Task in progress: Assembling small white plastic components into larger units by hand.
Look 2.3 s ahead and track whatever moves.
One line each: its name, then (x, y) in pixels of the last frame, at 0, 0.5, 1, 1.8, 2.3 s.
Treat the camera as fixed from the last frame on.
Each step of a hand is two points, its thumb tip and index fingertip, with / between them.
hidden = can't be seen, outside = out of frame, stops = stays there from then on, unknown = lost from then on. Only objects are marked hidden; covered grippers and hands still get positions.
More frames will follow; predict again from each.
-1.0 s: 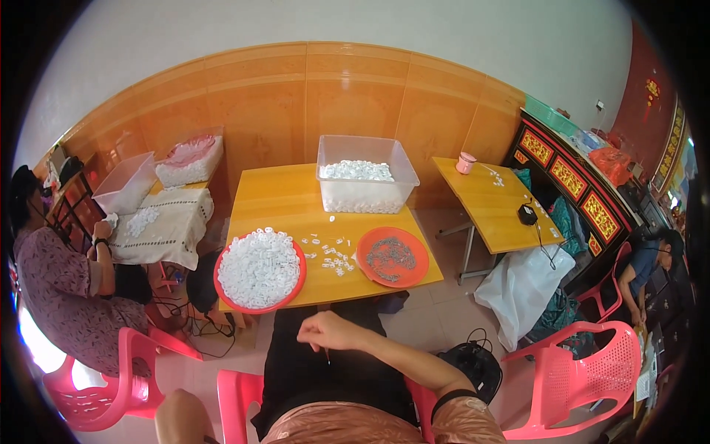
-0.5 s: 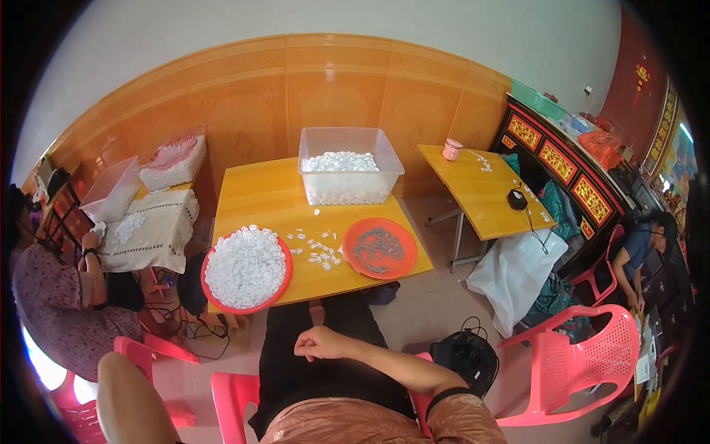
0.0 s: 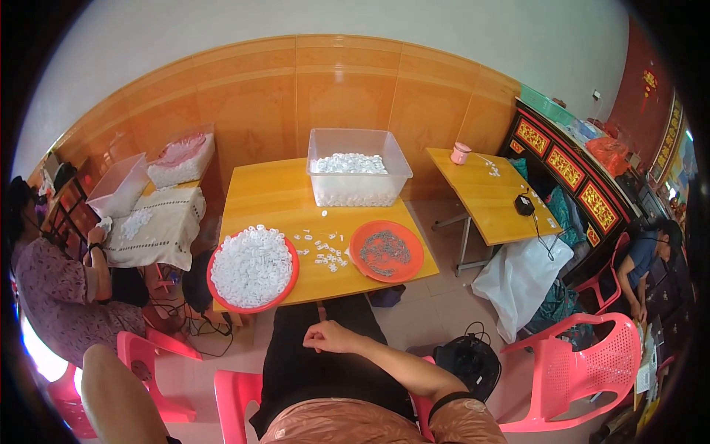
left hand: (270, 430)/(262, 422) (271, 429)/(262, 424) (273, 428)/(265, 428) (256, 322)/(257, 314) (262, 301)/(256, 299)
right hand: (309, 345)/(311, 344) (314, 350)/(323, 345) (313, 352)/(322, 347) (307, 369)/(320, 361) (307, 372)/(318, 362)

